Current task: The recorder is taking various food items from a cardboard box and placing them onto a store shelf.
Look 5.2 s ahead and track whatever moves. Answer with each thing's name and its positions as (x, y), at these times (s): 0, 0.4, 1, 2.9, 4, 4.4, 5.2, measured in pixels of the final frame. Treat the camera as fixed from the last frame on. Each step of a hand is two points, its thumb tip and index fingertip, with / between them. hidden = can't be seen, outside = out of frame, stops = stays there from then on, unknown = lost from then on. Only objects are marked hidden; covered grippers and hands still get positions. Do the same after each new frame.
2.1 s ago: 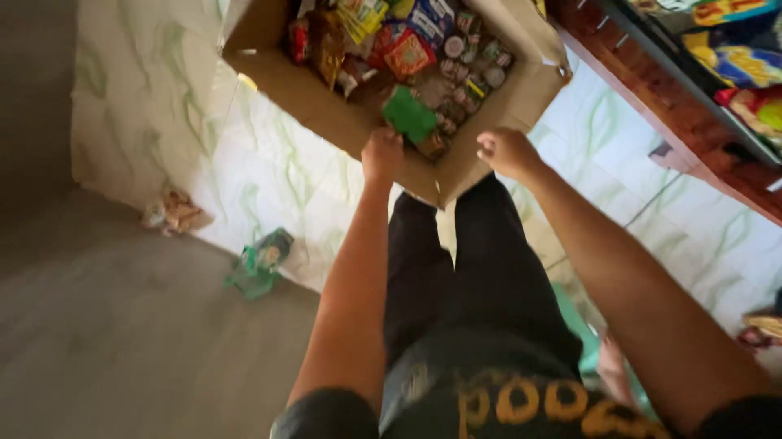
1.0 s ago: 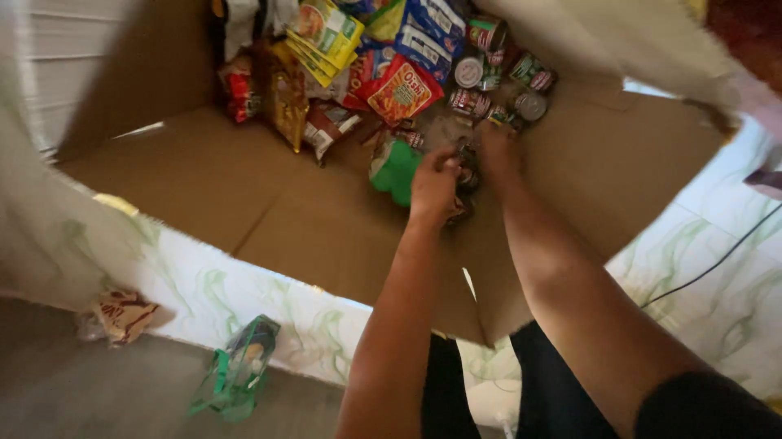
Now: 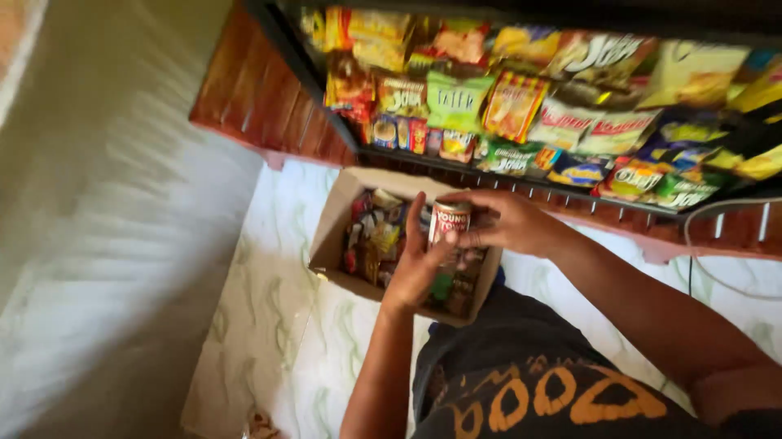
Young's Town sardine can: (450, 224) (508, 113) outside hidden hidden hidden hidden
Young's Town sardine can: (472, 231) (472, 231) (472, 231) (472, 231) (472, 231) (463, 225) (438, 208)
left hand: (453, 235)/(423, 196) (517, 156)/(485, 108) (657, 39)/outside unknown
right hand: (458, 237)/(442, 196) (523, 129)/(520, 73) (666, 21)/outside (620, 62)/(620, 59) (464, 243)/(464, 241) (455, 242)/(458, 233) (451, 190)/(449, 181)

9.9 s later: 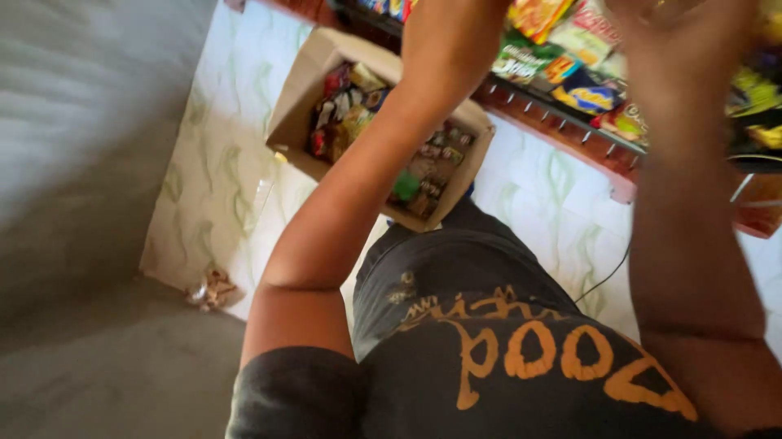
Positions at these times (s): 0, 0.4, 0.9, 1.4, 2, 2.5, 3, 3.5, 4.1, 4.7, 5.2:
Young's Town sardine can: hidden hidden (407, 110) (399, 107) (387, 102) (401, 57) (451, 41) (489, 2) outside outside outside
right hand: (587, 30)/outside (459, 114)/(461, 96) (423, 144)/(427, 133) (411, 138)/(411, 128) (400, 102)/(400, 85) (421, 75)/(431, 39) (440, 93)/(462, 20) (484, 56)/outside outside outside outside

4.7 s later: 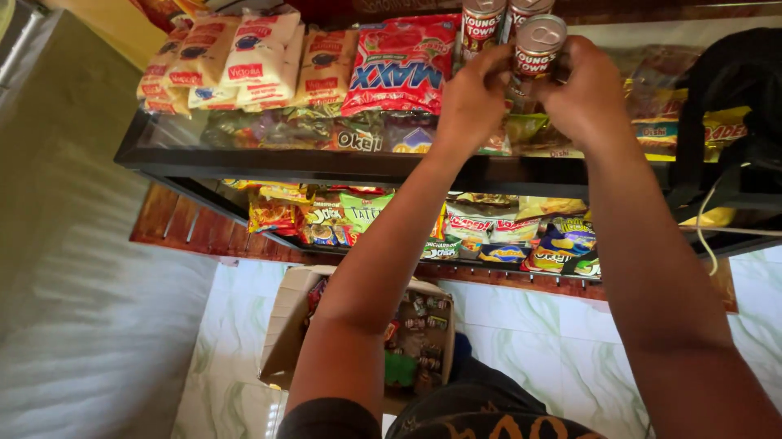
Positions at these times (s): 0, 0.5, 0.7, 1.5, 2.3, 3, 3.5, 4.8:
Young's Town sardine can: (538, 49) (540, 52) hidden hidden hidden hidden hidden (496, 41)
Young's Town sardine can: hidden hidden hidden hidden (406, 331) (375, 314) (348, 305) (432, 95)
left hand: (504, 74)/(507, 44) (504, 81)/(507, 42) (496, 115)/(494, 114) (365, 291)/(367, 289) (407, 339)/(405, 335) (369, 314)/(370, 313) (333, 302)/(337, 291) (443, 124)/(421, 56)
right hand: (525, 88)/(543, 52) (532, 84)/(543, 43) (537, 121)/(542, 100) (387, 293)/(388, 288) (411, 328)/(405, 321) (371, 323)/(376, 305) (355, 313)/(352, 281) (442, 111)/(448, 77)

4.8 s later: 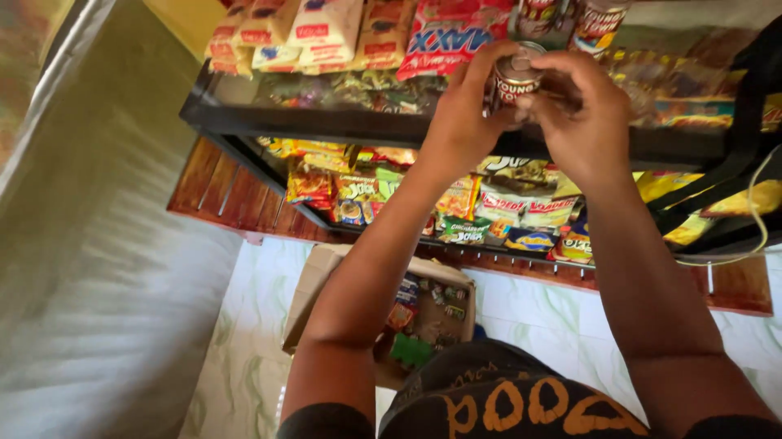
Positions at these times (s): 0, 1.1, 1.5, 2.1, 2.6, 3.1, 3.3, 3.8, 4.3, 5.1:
Young's Town sardine can: (539, 17) (539, 17) (539, 17) outside hidden hidden hidden hidden hidden hidden
Young's Town sardine can: hidden outside outside outside outside outside outside (559, 3) hidden hidden
Young's Town sardine can: (599, 27) outside outside outside outside outside outside (603, 4) hidden hidden
Young's Town sardine can: (516, 83) (548, 26) (563, 22) (675, 6) outside outside outside (650, 2) hidden hidden
left hand: (523, 115)/(512, 41) (536, 49)/outside (554, 54)/outside (543, 5)/outside (557, 25)/outside (552, 14)/outside (547, 16)/outside (534, 21)/outside unknown
right hand: (524, 100)/(539, 64) (616, 24)/outside (599, 42)/outside (645, 33)/outside (627, 29)/outside (610, 16)/outside (614, 21)/outside (643, 21)/outside (582, 155)/(589, 135) (445, 296)/(445, 297)

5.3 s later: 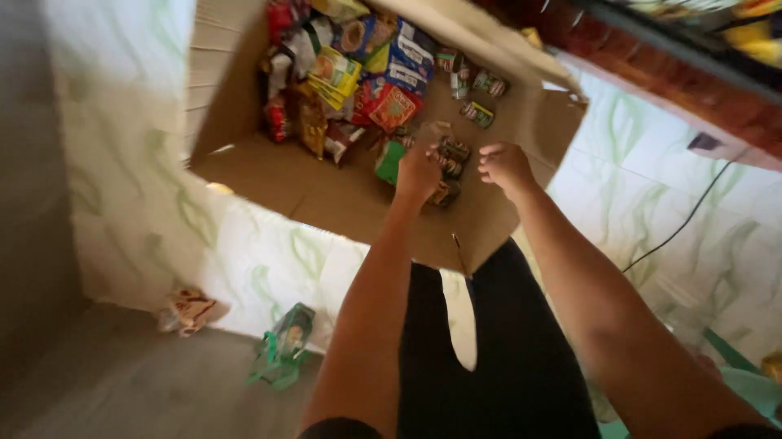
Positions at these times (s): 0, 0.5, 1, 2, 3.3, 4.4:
Young's Town sardine can: (455, 150) hidden hidden (622, 404) outside outside
left hand: (435, 149)/(433, 142) (448, 125)/(441, 109) (439, 102)/(422, 86) outside/(635, 411) outside outside
right hand: (483, 158)/(479, 150) (441, 127)/(435, 121) (440, 119)/(434, 110) outside/(701, 389) outside outside

